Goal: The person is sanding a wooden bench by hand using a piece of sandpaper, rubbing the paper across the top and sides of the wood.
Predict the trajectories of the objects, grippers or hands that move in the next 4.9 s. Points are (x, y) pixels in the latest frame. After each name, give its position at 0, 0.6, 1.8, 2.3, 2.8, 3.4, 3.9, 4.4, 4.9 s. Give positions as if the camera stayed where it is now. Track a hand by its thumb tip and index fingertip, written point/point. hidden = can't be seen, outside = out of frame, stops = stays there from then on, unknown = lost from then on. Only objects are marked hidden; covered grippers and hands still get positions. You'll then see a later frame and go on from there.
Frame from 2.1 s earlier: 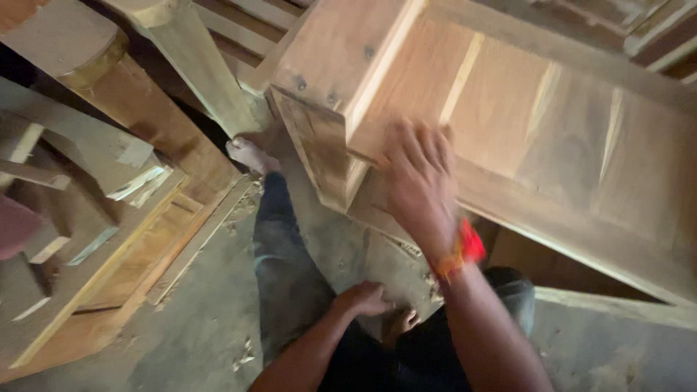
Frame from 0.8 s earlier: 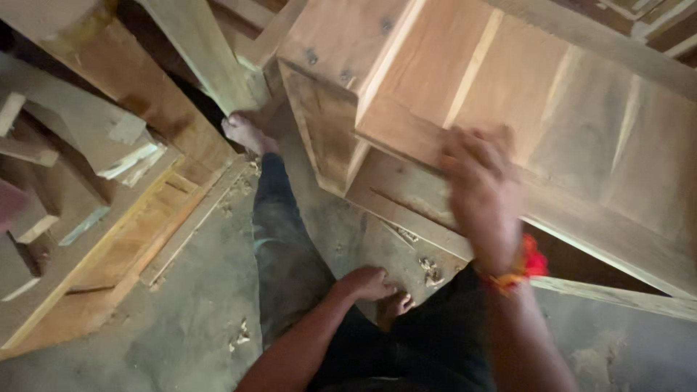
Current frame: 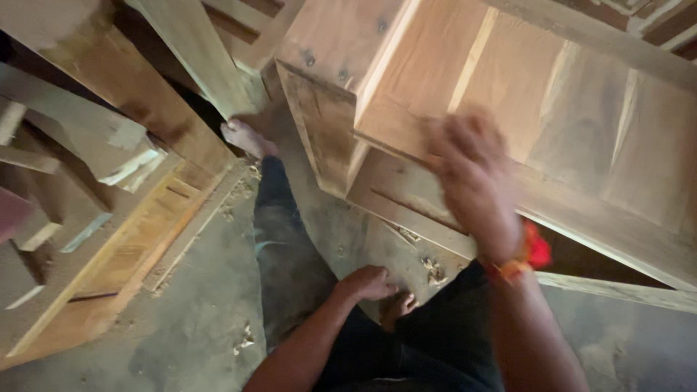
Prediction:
brown piece of sandpaper: (463, 128) (534, 174) hidden (639, 223) hidden hidden (622, 218) (418, 107) (609, 212)
left hand: (396, 291)/(384, 279) (396, 289)/(385, 277) (370, 297)/(366, 286) (387, 292)/(374, 276) (381, 288)/(370, 273) (381, 288)/(371, 275) (387, 292)/(378, 287) (387, 282)/(376, 274) (394, 276)/(382, 267)
right hand: (428, 158)/(425, 126) (501, 200)/(502, 175) (393, 149)/(393, 118) (570, 227)/(606, 198) (386, 169)/(381, 143) (423, 181)/(440, 142) (566, 235)/(566, 212) (382, 144)/(386, 114) (561, 220)/(579, 187)

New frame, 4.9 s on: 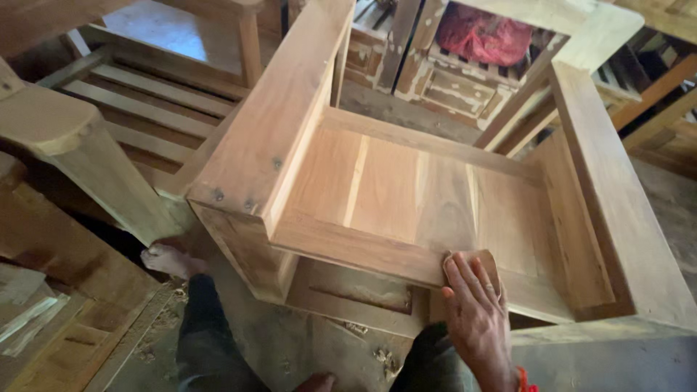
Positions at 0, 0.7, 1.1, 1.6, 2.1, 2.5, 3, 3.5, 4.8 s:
brown piece of sandpaper: (473, 270) (402, 254) (368, 228) (428, 254) (318, 214) (449, 261) (318, 204) (494, 278) (314, 206)
left hand: (342, 378)/(329, 371) outside/(328, 383) outside/(332, 387) outside/(331, 386) outside/(327, 391) outside/(333, 385) outside/(329, 386) outside/(338, 385) outside/(331, 385)
right hand: (446, 284)/(449, 255) (390, 289)/(376, 271) (356, 259)/(346, 244) (414, 281)/(408, 261) (299, 254)/(299, 225) (427, 284)/(426, 273) (286, 249)/(292, 217) (460, 299)/(466, 270) (288, 253)/(292, 214)

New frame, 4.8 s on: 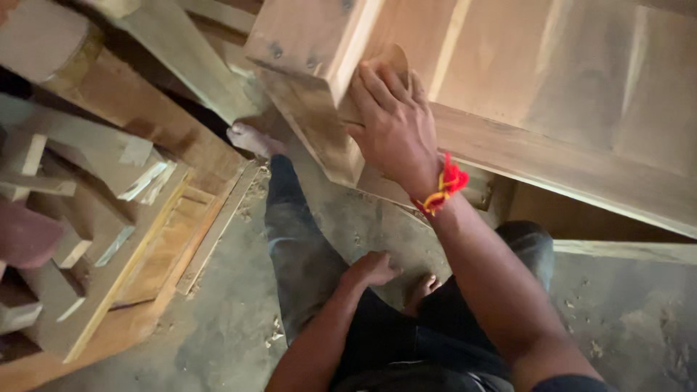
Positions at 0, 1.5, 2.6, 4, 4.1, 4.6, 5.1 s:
brown piece of sandpaper: (384, 72) (478, 114) (382, 91) (644, 181) (540, 147) (501, 132) (413, 107)
right hand: (353, 131)/(357, 83) (427, 159)/(440, 120) (358, 131)/(355, 104) (590, 197)/(597, 165) (511, 188)/(512, 148) (476, 172)/(473, 139) (394, 151)/(387, 124)

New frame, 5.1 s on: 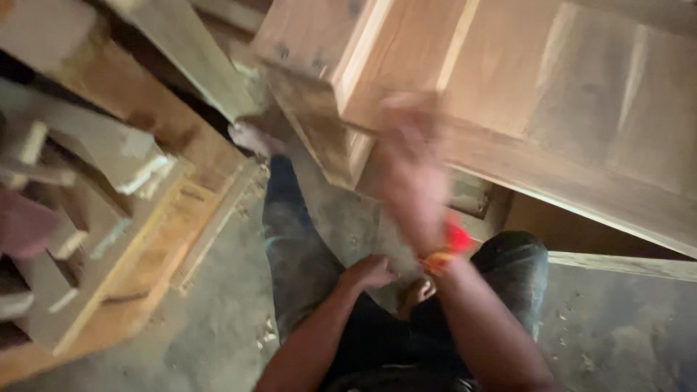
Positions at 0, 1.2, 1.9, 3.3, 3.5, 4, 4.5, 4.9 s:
brown piece of sandpaper: (412, 112) (458, 255) (448, 258) (466, 277) (462, 273) (453, 264) (466, 261) (571, 211)
left hand: (399, 278)/(387, 268) (452, 80)/(410, 31) (448, 113)/(407, 55) (668, 276)/(694, 189) (684, 320)/outside (438, 220)/(433, 205) (399, 253)/(388, 249) (391, 258)/(383, 252)
right hand: (391, 155)/(385, 127) (466, 264)/(460, 249) (458, 268)/(451, 255) (454, 271)/(450, 256) (453, 272)/(450, 258) (463, 268)/(447, 258) (489, 272)/(471, 263) (609, 236)/(602, 202)

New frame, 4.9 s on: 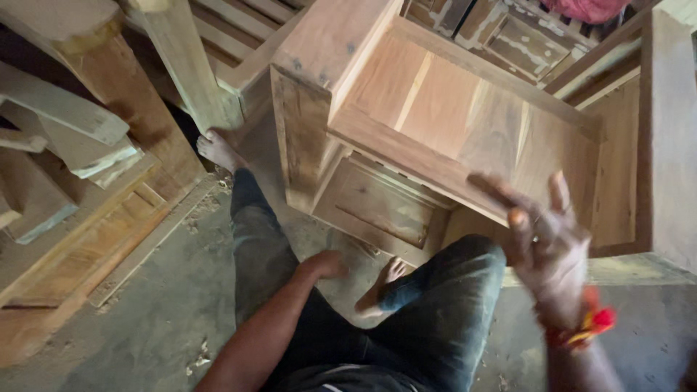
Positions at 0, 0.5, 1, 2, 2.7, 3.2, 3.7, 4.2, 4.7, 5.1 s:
brown piece of sandpaper: (495, 192) (423, 90) (426, 77) (444, 62) (419, 89) (458, 55) (451, 92) (425, 114) (458, 88) (466, 74)
left hand: (346, 273)/(338, 269) (287, 223)/(272, 214) (275, 221)/(243, 209) (274, 217)/(249, 217) (276, 201)/(254, 203) unknown
right hand: (517, 205)/(513, 187) (421, 112)/(413, 96) (419, 111)/(407, 97) (429, 93)/(422, 79) (417, 110)/(413, 82) (435, 89)/(435, 73) (429, 108)/(438, 79) (425, 117)/(426, 95) (437, 113)/(437, 101) (438, 97)/(451, 74)

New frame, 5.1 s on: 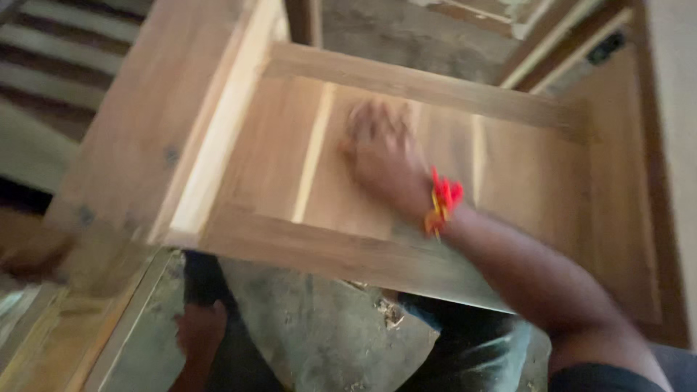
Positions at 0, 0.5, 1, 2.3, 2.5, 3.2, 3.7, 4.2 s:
brown piece of sandpaper: (377, 121) (404, 126) (381, 171) (353, 162) (375, 127) (370, 135) (307, 188) (308, 137)
right hand: (347, 161)/(357, 124) (358, 153)/(382, 120) (345, 199)/(367, 155) (349, 182)/(344, 157) (345, 181)/(339, 163) (345, 193)/(334, 168) (332, 214)/(301, 180) (306, 185)/(288, 163)

